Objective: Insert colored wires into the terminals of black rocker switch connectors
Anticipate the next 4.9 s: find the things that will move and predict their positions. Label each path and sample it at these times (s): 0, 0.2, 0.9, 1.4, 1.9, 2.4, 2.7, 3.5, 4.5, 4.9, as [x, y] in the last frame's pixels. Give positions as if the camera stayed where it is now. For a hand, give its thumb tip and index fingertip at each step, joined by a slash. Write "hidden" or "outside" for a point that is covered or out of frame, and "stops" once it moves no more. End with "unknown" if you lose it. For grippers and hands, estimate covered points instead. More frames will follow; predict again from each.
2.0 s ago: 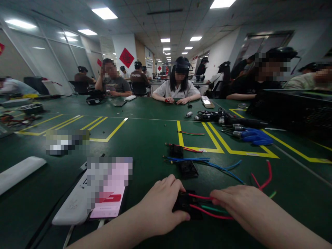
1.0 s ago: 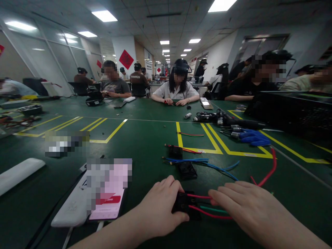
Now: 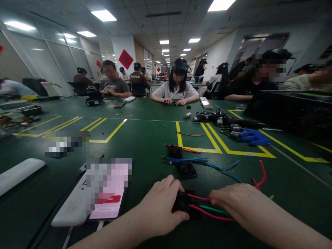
right hand: [216, 198]/[217, 209] [220, 194]/[214, 203] [215, 198]/[218, 209] [225, 194]/[213, 201] [223, 193]/[215, 202] [218, 197]/[218, 208] [228, 192]/[212, 198] [232, 193]/[212, 197] [223, 195]/[216, 204] [221, 196]/[215, 203]

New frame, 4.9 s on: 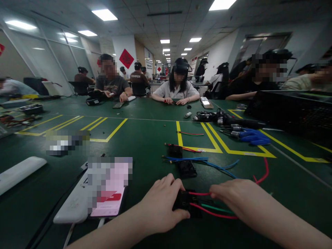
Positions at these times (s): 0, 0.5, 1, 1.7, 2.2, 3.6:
red wire with black sleeve: [257, 183] [263, 183] [264, 182] [264, 185] [263, 190] [261, 189]
right hand: [220, 195]/[215, 202] [228, 190]/[213, 195] [224, 191]/[212, 196] [222, 193]/[215, 201] [218, 195]/[217, 205] [216, 194]/[220, 208]

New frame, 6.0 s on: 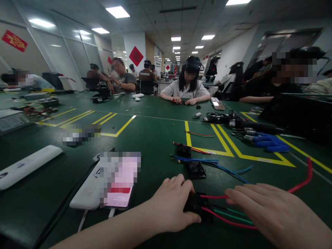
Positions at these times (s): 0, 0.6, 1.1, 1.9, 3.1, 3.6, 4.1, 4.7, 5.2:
red wire with black sleeve: hidden [290, 191] [278, 193] [287, 188] [266, 207] [281, 225] [267, 206] [251, 183] [233, 177]

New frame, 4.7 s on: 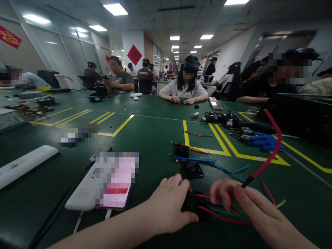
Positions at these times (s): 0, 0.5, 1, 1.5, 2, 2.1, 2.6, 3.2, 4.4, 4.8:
red wire with black sleeve: [247, 182] [230, 176] [218, 177] [228, 175] [235, 178] [227, 174] [233, 175] [232, 174] [226, 167] [241, 180]
right hand: [231, 182]/[229, 208] [218, 183]/[225, 207] [214, 181]/[224, 204] [219, 181]/[226, 204] [223, 184]/[228, 207] [219, 181]/[225, 203] [221, 180]/[227, 204] [220, 179]/[228, 205] [219, 170]/[217, 184] [227, 181]/[233, 155]

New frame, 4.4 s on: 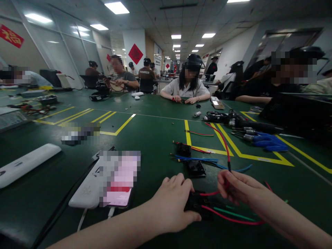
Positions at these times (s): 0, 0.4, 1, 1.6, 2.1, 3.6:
red wire with black sleeve: [229, 167] [245, 180] [266, 174] [267, 178] [260, 183] [263, 180]
right hand: [222, 169]/[220, 183] [230, 181]/[236, 155] [234, 193]/[226, 199] [242, 192]/[226, 198] [235, 194]/[227, 206] [230, 190]/[231, 202]

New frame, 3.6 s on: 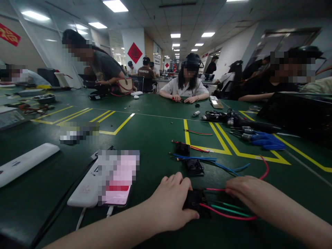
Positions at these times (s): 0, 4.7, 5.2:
red wire with black sleeve: [260, 178] [229, 189] [229, 189]
plain red wire: [254, 219] hidden [257, 197]

